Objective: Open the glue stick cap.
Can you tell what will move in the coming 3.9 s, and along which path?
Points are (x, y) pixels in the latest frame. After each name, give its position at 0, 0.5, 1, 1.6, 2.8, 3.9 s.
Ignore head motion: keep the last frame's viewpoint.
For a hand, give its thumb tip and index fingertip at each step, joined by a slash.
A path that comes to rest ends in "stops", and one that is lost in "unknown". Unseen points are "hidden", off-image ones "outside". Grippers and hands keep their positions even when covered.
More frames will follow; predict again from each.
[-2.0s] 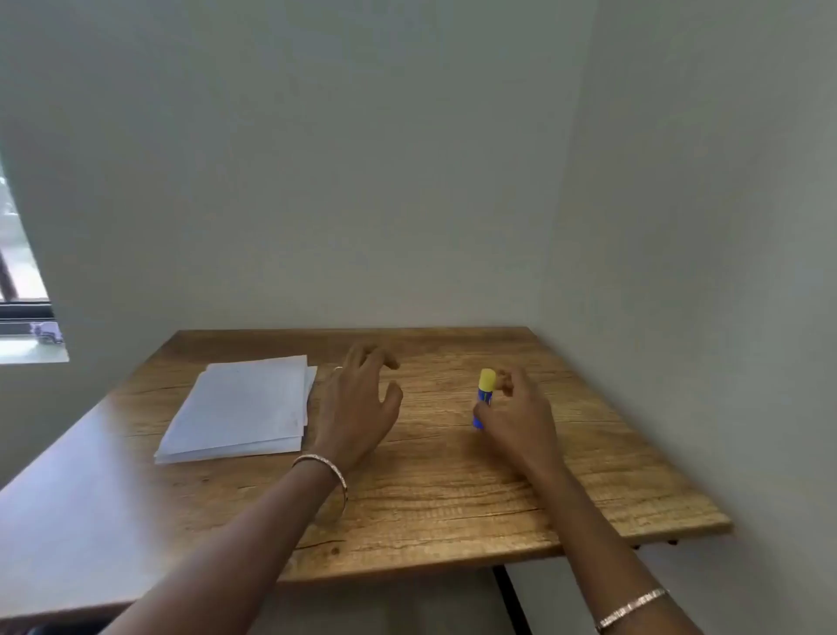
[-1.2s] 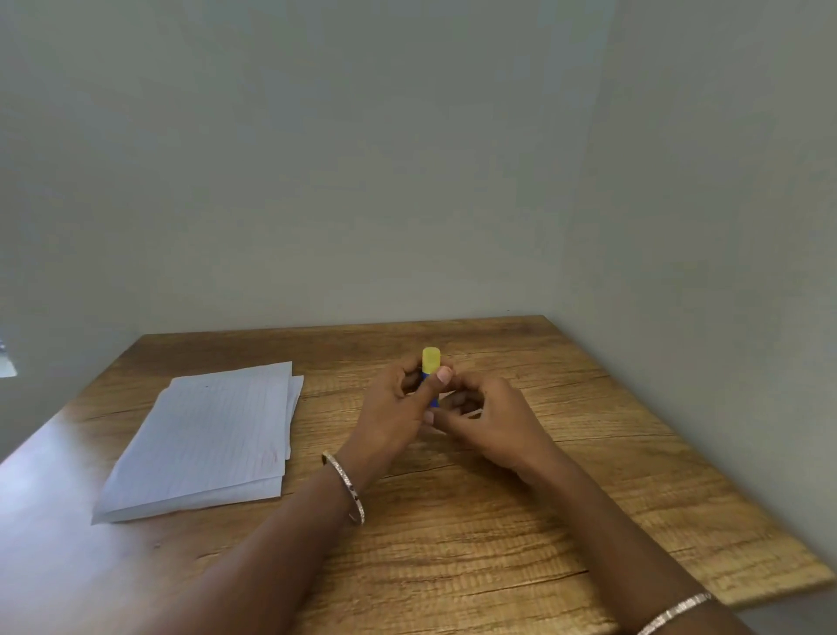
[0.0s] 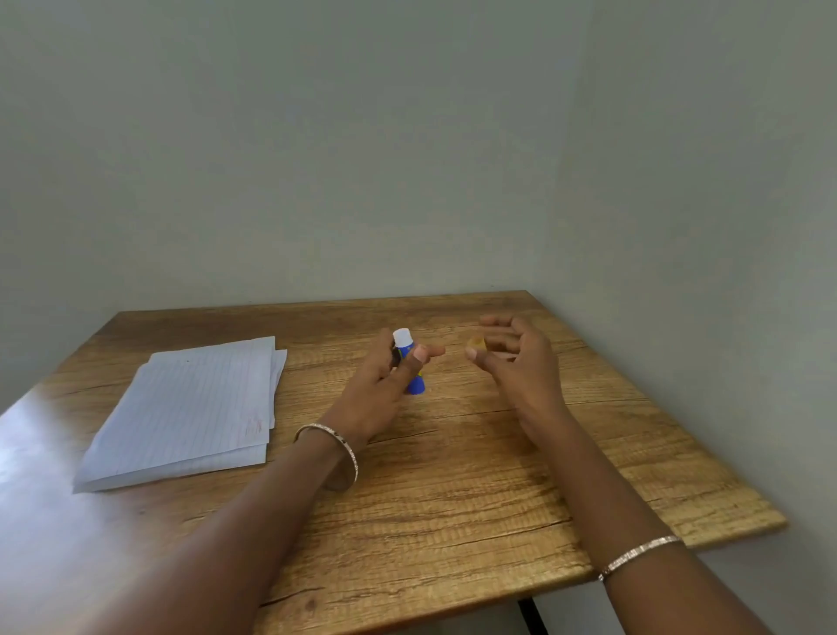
blue glue stick: (409, 363) (419, 361) (413, 340) (422, 334) (415, 329) (411, 332)
yellow glue stick cap: (476, 346) (466, 370) hidden hidden hidden hidden
left hand: (426, 347)/(429, 351) (430, 353)/(431, 340) (420, 335)/(421, 326) (427, 334)/(428, 319) (417, 326)/(421, 312) (418, 332)/(421, 317)
right hand: (467, 349)/(481, 327) (457, 376)/(467, 342) (436, 347)/(414, 376) (446, 331)/(419, 369) (441, 337)/(420, 348) (432, 348)/(419, 349)

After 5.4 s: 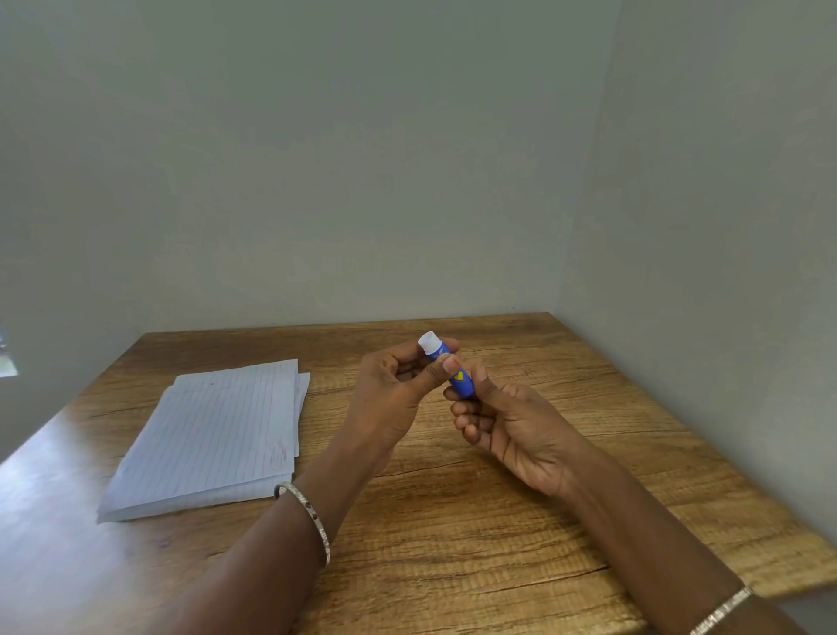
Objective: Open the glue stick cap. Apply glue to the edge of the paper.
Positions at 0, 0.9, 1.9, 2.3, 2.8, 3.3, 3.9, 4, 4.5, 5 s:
blue glue stick: (447, 365) (446, 360) (451, 363) (445, 359) (472, 368) (518, 413) (511, 419) stops
left hand: (453, 361)/(455, 348) (454, 359)/(454, 345) (456, 362)/(456, 351) (450, 360)/(453, 347) (475, 377)/(460, 355) (448, 391)/(452, 387) (281, 473)/(266, 426) (266, 475)/(252, 431) (257, 460)/(253, 450) (258, 470)/(248, 444)
right hand: (473, 366)/(447, 392) (468, 376)/(451, 382) (464, 393)/(454, 380) (468, 373)/(444, 381) (461, 387)/(468, 379) (506, 437)/(517, 417) (480, 453)/(484, 452) (407, 466)/(414, 472) (327, 470)/(330, 468) (266, 461)/(269, 454)

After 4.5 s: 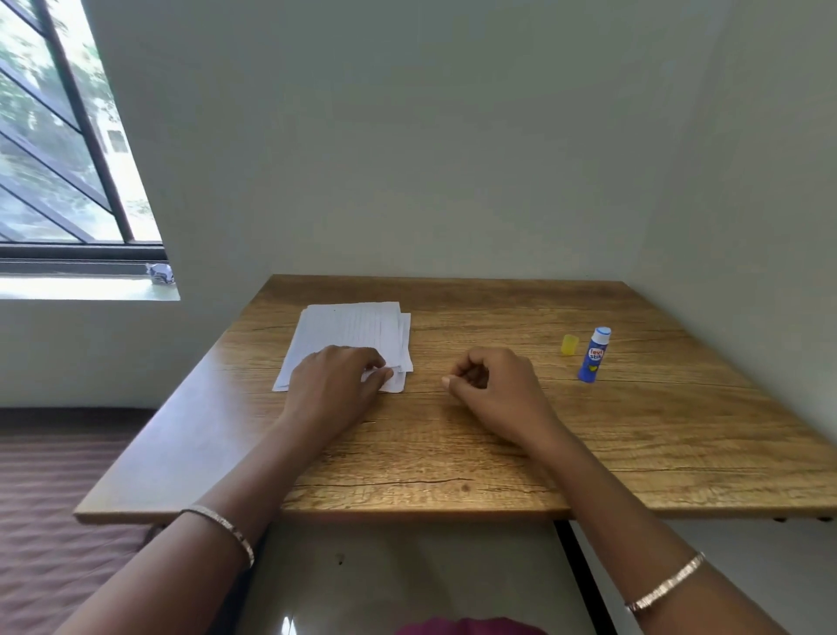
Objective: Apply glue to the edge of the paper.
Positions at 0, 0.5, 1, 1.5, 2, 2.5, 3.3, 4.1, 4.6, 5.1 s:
blue glue stick: (595, 355) (595, 355) (595, 355) (595, 355) (595, 355) (595, 355) (595, 355) (602, 325) (490, 322) (464, 333)
single lined paper sheet: (345, 339) (345, 339) (346, 341) (347, 340) (421, 306) (481, 315) (527, 413) stops
left hand: (390, 364)/(382, 360) (390, 372)/(378, 356) (391, 377)/(363, 342) (390, 379)/(358, 341) (389, 378)/(354, 323) (387, 369)/(352, 348) (371, 355)/(357, 362) (453, 343)/(463, 342) (449, 348)/(440, 337) (453, 348)/(443, 331)
right hand: (443, 376)/(444, 376) (393, 368)/(392, 365) (406, 368)/(401, 367) (401, 366)/(396, 366) (490, 305)/(482, 306) (556, 351)/(550, 344) (625, 456)/(616, 449) (590, 327)/(590, 323) (483, 322)/(479, 322) (453, 331)/(466, 338)

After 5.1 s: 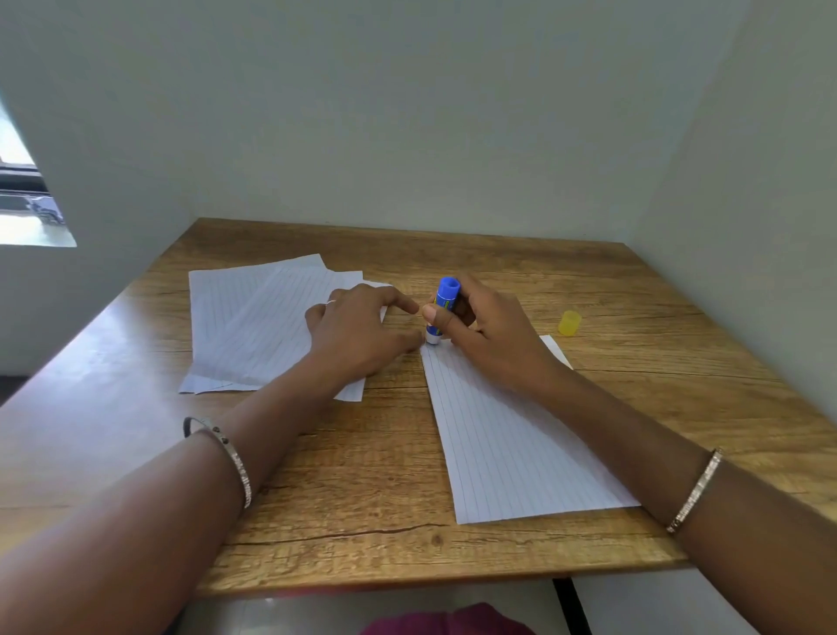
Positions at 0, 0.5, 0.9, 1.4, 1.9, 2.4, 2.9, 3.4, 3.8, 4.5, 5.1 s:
blue glue stick: (442, 310) (451, 313) (465, 309) (499, 310) (519, 311) (544, 302) (539, 308) (554, 315) (578, 299) (566, 320) (576, 325)
left hand: (426, 326)/(414, 303) (422, 328)/(420, 304) (422, 328)/(423, 306) (423, 328)/(424, 307) (424, 330)/(425, 311) (424, 330)/(459, 324) (421, 328)/(460, 342) (468, 369)/(453, 351) (468, 374)/(448, 349) (572, 412)/(548, 353) (574, 413)/(543, 348)
right hand: (427, 305)/(444, 314) (442, 308)/(458, 316) (455, 303)/(471, 313) (485, 300)/(504, 315) (507, 299)/(527, 315) (531, 293)/(548, 310) (526, 303)/(543, 317) (539, 307)/(556, 322) (563, 295)/(574, 309) (544, 312)/(565, 324) (553, 316)/(574, 328)

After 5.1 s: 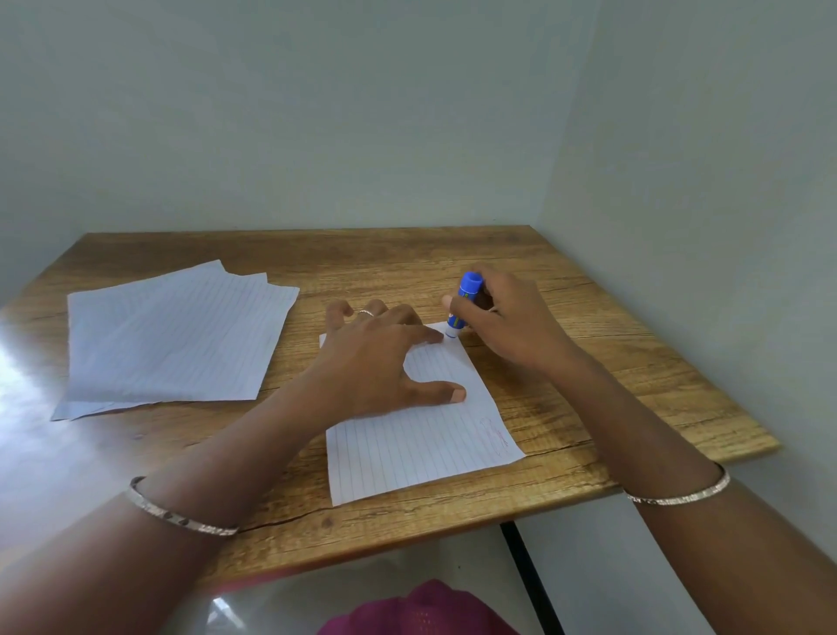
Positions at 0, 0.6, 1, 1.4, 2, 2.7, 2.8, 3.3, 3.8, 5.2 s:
blue glue stick: (462, 304) (471, 324) (476, 327) (479, 336) (494, 350) (509, 370) (506, 360) (513, 380) (532, 368) (490, 314)
single lined paper sheet: (407, 406) (407, 406) (407, 406) (406, 405) (404, 399) (401, 393) (401, 392) (401, 392) (399, 390) (395, 386)
left hand: (464, 385)/(443, 329) (465, 388)/(441, 331) (468, 398)/(441, 329) (466, 397)/(438, 326) (462, 394)/(441, 330) (460, 388)/(435, 328) (460, 390)/(435, 327) (462, 394)/(434, 326) (463, 389)/(424, 329) (456, 394)/(456, 336)
right hand: (445, 298)/(466, 307) (451, 309)/(474, 320) (455, 319)/(475, 328) (460, 328)/(478, 337) (471, 338)/(492, 350) (487, 354)/(509, 367) (484, 352)/(504, 362) (490, 372)/(511, 380) (512, 351)/(529, 364) (480, 300)/(488, 320)

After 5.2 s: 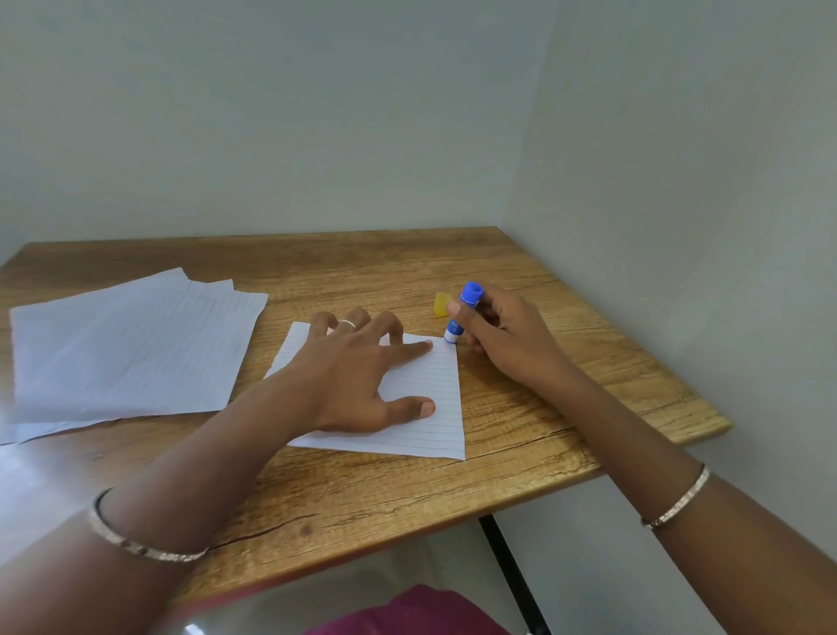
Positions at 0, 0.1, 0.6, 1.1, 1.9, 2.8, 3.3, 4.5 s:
blue glue stick: (462, 313) (463, 314) (465, 316) (460, 324) (466, 328) (458, 360) (470, 343) (484, 378)
left hand: (431, 393)/(429, 336) (432, 392)/(430, 334) (431, 392)/(435, 334) (432, 394)/(434, 335) (432, 392)/(434, 334) (431, 389)/(435, 339) (435, 401)/(429, 333) (436, 379)/(414, 322)
right hand: (451, 300)/(459, 320) (450, 303)/(463, 324) (450, 304)/(460, 324) (444, 313)/(456, 328) (450, 318)/(462, 333) (443, 347)/(456, 358) (456, 332)/(465, 345) (463, 354)/(481, 384)

